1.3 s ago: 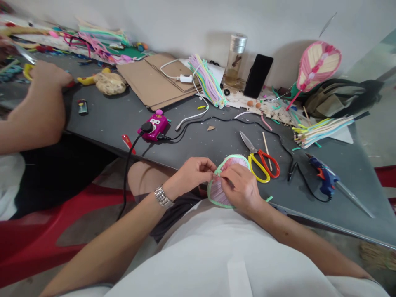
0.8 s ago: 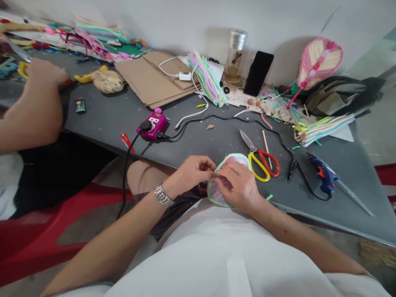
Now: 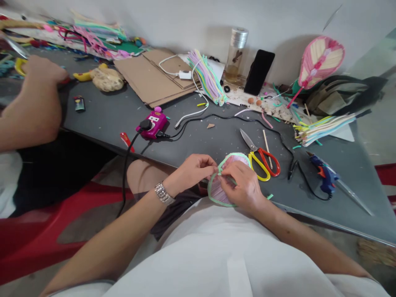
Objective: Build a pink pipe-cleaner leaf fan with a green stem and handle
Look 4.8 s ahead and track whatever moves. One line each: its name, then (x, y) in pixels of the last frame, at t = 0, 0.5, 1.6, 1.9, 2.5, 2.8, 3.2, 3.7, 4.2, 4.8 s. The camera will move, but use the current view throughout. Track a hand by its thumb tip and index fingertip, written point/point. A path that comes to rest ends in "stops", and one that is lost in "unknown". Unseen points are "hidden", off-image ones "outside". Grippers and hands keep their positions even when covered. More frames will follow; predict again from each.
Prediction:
left hand: (218, 171)/(216, 173) (220, 167)/(215, 172) (220, 163)/(216, 170) (220, 164)/(216, 170) (220, 165)/(217, 171) (221, 164)/(215, 171) (221, 164)/(215, 171) (224, 165)/(216, 172) stops
right hand: (223, 175)/(223, 179) (228, 174)/(223, 180) (225, 174)/(224, 178) (224, 173)/(223, 179) (225, 173)/(225, 176) (228, 171)/(226, 176) (224, 176)/(222, 183) (225, 177)/(223, 183) (222, 182)/(219, 185) (242, 185)/(236, 188)

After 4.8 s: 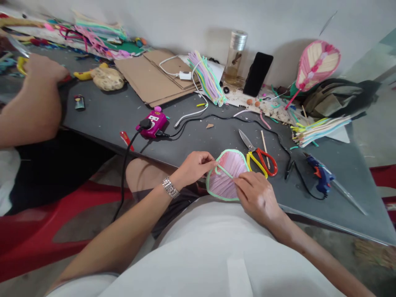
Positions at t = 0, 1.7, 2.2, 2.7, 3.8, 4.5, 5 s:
pink pipe-cleaner leaf fan with green rim: (228, 176) (229, 165) (232, 165) (249, 159) (233, 121) stops
left hand: (223, 165)/(215, 169) (224, 155)/(220, 148) (223, 154)/(219, 148) (241, 144)/(235, 138) (228, 107)/(229, 107) (225, 111)/(228, 110) (224, 110)/(225, 111)

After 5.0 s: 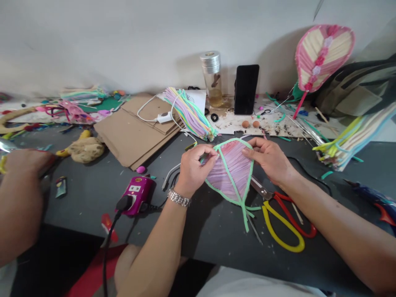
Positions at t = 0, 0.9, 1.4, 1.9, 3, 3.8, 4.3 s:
pink pipe-cleaner leaf fan with green rim: (231, 170) (227, 175) (229, 173) (231, 177) (226, 180) (221, 181) (214, 173)
left hand: (215, 157)/(216, 157) (213, 158)/(213, 159) (215, 154)/(211, 154) (218, 156)/(214, 156) (225, 158)/(220, 154) (211, 154)/(217, 154) (203, 157)/(207, 152)
right hand: (240, 150)/(245, 152) (234, 156)/(239, 156) (238, 153)/(243, 154) (240, 151)/(247, 154) (226, 163)/(226, 167) (216, 161)/(220, 170) (213, 162)/(215, 167)

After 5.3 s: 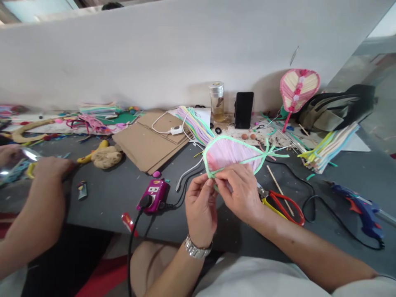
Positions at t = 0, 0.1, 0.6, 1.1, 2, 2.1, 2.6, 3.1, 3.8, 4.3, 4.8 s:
pink pipe-cleaner leaf fan with green rim: (230, 160) (231, 161) (229, 164) (227, 162) (229, 173) (230, 173) (229, 177) (229, 178) (233, 182) (238, 182) (242, 185)
left hand: (212, 180)/(209, 176) (212, 181)/(210, 178) (211, 183)/(209, 181) (212, 184)/(209, 181) (211, 181)/(211, 186) (212, 182)/(211, 186) (214, 183)/(215, 187) (215, 186)/(216, 189) (219, 188)/(219, 193) (225, 192)/(224, 196) (226, 193)/(227, 198)
right hand: (218, 177)/(217, 181) (218, 178)/(217, 182) (216, 182)/(215, 186) (215, 184)/(214, 187) (216, 186)/(216, 188) (217, 187)/(217, 189) (220, 187)/(220, 188) (222, 190)/(221, 191) (230, 195)/(229, 193) (232, 196)/(231, 198) (233, 198)/(235, 203)

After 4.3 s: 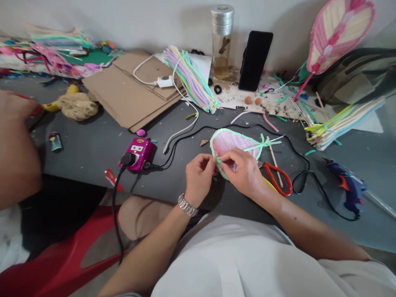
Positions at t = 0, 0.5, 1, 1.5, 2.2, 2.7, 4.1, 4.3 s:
pink pipe-cleaner leaf fan with green rim: (233, 149) (237, 153) (237, 154) (238, 157) (237, 159) (235, 159) stops
scissors with red and yellow handles: (269, 175) (269, 175) (269, 175) (265, 176) (276, 177) hidden (245, 172) (245, 172)
left hand: (217, 158)/(216, 163) (218, 160)/(218, 165) (219, 163)/(218, 166) (220, 165)/(216, 156) (216, 158)/(215, 161) (215, 157)/(214, 159) (211, 161)/(209, 164) (211, 163)/(210, 165)
right hand: (223, 163)/(223, 165) (225, 165)/(226, 170) (221, 167)/(222, 172) (276, 189)/(281, 186) (291, 192)/(292, 182) unknown

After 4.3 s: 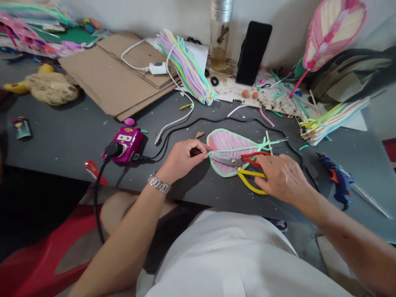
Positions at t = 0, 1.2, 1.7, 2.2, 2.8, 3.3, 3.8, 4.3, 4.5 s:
pink pipe-cleaner leaf fan with green rim: (230, 151) (228, 153) (228, 153) (228, 153) (228, 152) (224, 146) (236, 140) (237, 167) (232, 173)
scissors with red and yellow handles: (241, 165) (253, 157) (306, 148) (308, 156) (333, 185) stops
left hand: (207, 155)/(206, 157) (201, 144)/(197, 148) (209, 150)/(208, 152) (272, 191)/(272, 193) (191, 167)/(191, 166) (188, 164)/(186, 158) (184, 146)/(182, 139) (203, 150)/(205, 163) (204, 153)/(201, 166)
right hand: (259, 173)/(260, 167) (261, 165)/(268, 162) (301, 159)/(312, 164) (297, 161)/(307, 165) (256, 152)/(246, 148) (250, 148)/(247, 149) (277, 148)/(274, 147) (272, 171)/(272, 169) (267, 178)/(267, 176)

